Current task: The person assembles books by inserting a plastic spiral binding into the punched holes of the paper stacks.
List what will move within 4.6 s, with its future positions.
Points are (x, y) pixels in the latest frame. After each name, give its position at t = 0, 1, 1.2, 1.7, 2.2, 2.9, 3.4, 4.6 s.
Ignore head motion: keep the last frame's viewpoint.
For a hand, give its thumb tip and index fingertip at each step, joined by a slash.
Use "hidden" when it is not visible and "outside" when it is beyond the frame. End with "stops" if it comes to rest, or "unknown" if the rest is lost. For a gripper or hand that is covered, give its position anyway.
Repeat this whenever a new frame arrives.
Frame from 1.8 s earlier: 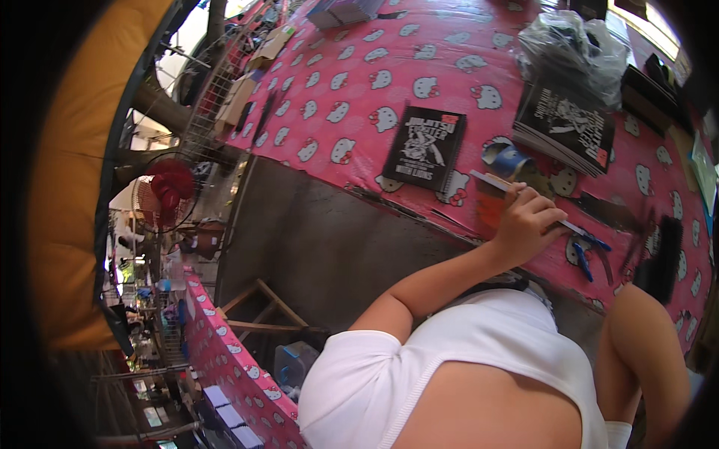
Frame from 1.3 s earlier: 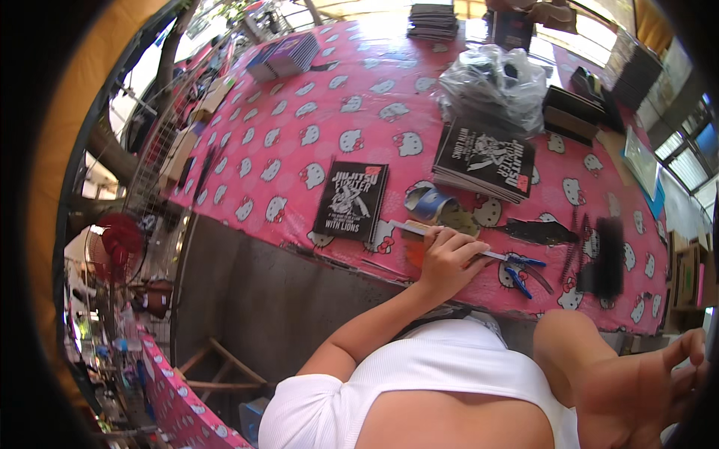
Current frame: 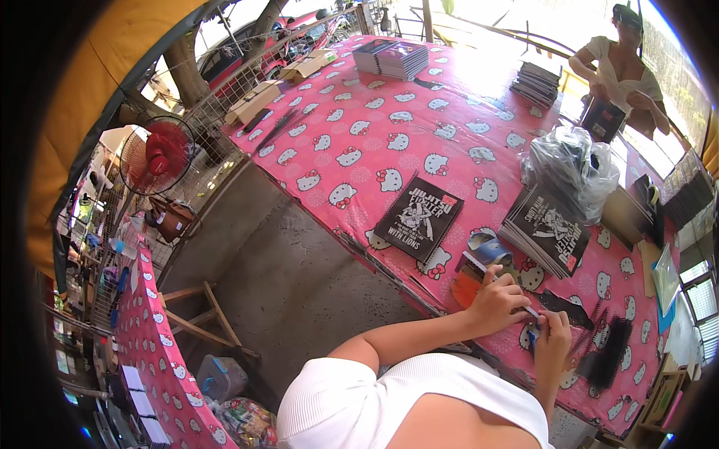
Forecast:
blue slide sandal: (490, 253) (490, 253) (490, 253) (497, 252) (582, 299) (558, 284) (514, 265) (487, 241)
black spiral binding coil: hidden hidden hidden hidden (543, 318) (526, 301) (509, 288) (514, 280)
left hand: (525, 312)/(526, 304) (517, 315)/(519, 306) (516, 317)/(523, 304) (515, 310)/(518, 298) (515, 306)/(513, 291) (496, 288)/(496, 270) (481, 275)/(478, 250) (487, 266)/(481, 258)
right hand: (536, 319)/(544, 312) (538, 316)/(544, 309) (520, 293)/(524, 280) (510, 278)/(516, 265) (547, 300)/(549, 281) (525, 290)/(527, 270) (511, 274)/(512, 255) (476, 273)/(528, 236)

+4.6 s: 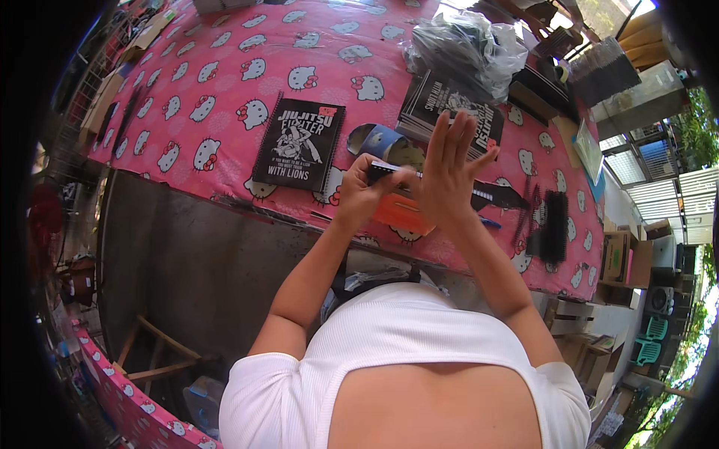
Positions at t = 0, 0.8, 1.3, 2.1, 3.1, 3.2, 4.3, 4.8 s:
blue slide sandal: (388, 146) (383, 146) (447, 162) (411, 171) stops
blue-handled pliers: (488, 223) (488, 223) (488, 223) (488, 223) (451, 234) (448, 234) (475, 226) (479, 230)
black Jiujitsu notebook: (427, 186) (414, 200) (412, 204) (420, 198) (409, 179) (409, 179) (251, 113) (299, 146)
black spiral binding coil: (433, 182) (419, 194) (417, 198) (425, 190) (437, 190) (438, 190) (266, 97) hidden
left hand: (395, 174)/(385, 168) (381, 185)/(374, 170) (373, 188)/(367, 164) (375, 176)/(374, 156) (419, 213)/(410, 206) (420, 213)/(412, 205) (200, 44)/(201, 49) (333, 119)/(336, 103)
right hand: (386, 187)/(437, 130) (401, 181)/(412, 154) (432, 183)/(425, 158) (441, 191)/(444, 166) (451, 254)/(461, 219) (449, 255)/(460, 219) (474, 231)/(493, 217) (503, 213)/(513, 205)

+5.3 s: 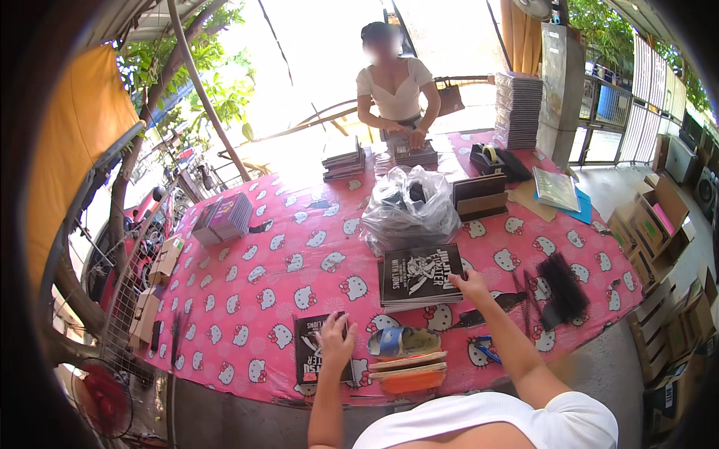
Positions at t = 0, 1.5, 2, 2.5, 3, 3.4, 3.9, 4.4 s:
black Jiujitsu notebook: (422, 273) (405, 365) (407, 361) (407, 364) stops
black spiral binding coil: hidden (518, 301) (519, 304) (526, 300) (522, 296) (463, 324) (461, 350) (458, 353)
left hand: (356, 326)/(346, 315) (385, 377)/(346, 352) (396, 370)/(335, 360) (445, 363)/(424, 338) (442, 362)/(438, 357) (444, 364)/(440, 359) stops
right hand: (447, 280)/(457, 278) (445, 374)/(448, 355) (501, 282)/(513, 269) (515, 274)/(520, 269) (517, 277)/(518, 267) (468, 325)/(466, 323) (454, 353)/(450, 347) (456, 351)/(452, 347)

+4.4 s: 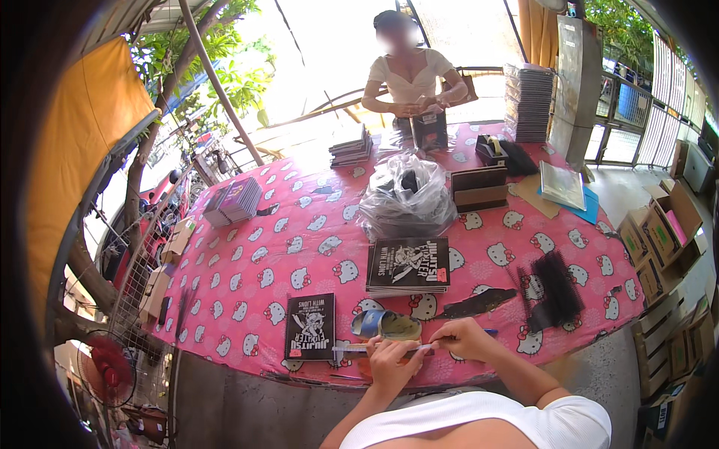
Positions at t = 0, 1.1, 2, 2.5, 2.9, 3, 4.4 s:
blue slide sandal: (385, 326) (385, 326) (385, 326) (385, 326) (385, 326) (385, 326) (475, 307)
black spiral binding coil: (435, 342) (436, 340) (437, 344) (435, 352) (437, 340) (438, 341) (467, 353)
right hand: (434, 340)/(432, 336) (436, 341)/(435, 338) (450, 351)/(438, 344) (445, 356)/(437, 352) (440, 340)/(438, 326) (438, 342)/(437, 330) (434, 324)/(432, 307)

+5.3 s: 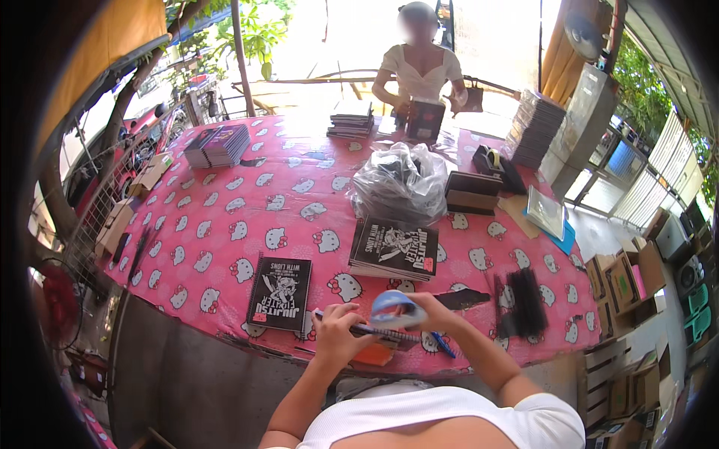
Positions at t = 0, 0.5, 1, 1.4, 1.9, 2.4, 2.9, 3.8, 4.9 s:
blue slide sandal: (398, 311) (378, 301) (376, 294) (376, 294) (376, 294) (376, 294) (376, 294) (400, 287) (370, 291)
black Jiujitsu notebook: (362, 329) (368, 331) (373, 323) (376, 318) (374, 319) (373, 313) (369, 318) (373, 316) (374, 310)
black spiral binding coil: (395, 336) (380, 328) (376, 318) (379, 315) (377, 315) (377, 311) (377, 313) (402, 314) (394, 310)
left hand: (375, 335)/(363, 325) (368, 331)/(347, 315) (370, 320)/(346, 313) (373, 318)/(350, 310) (375, 321)/(364, 309) (379, 314)/(364, 307) (375, 319)/(358, 310) (373, 319)/(365, 307) (355, 308)/(337, 287)
right hand: (403, 326)/(390, 306) (409, 313)/(405, 290) (365, 337)/(392, 286) (370, 350)/(398, 303) (390, 322)/(397, 315) (399, 320)/(404, 306) (409, 319)/(409, 312) (408, 309)/(400, 293) (407, 300)/(398, 281)

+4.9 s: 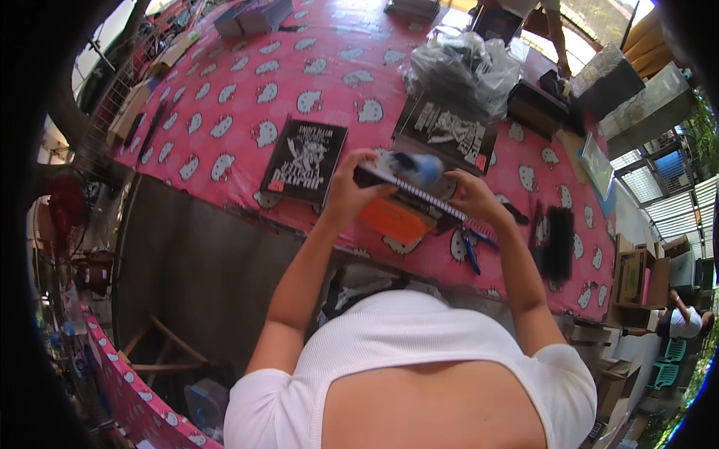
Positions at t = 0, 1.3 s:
black spiral binding coil: (433, 201) (412, 195)
left hand: (390, 188)/(375, 160) (404, 197)/(392, 175)
right hand: (447, 193)/(442, 169) (425, 206)/(434, 188)

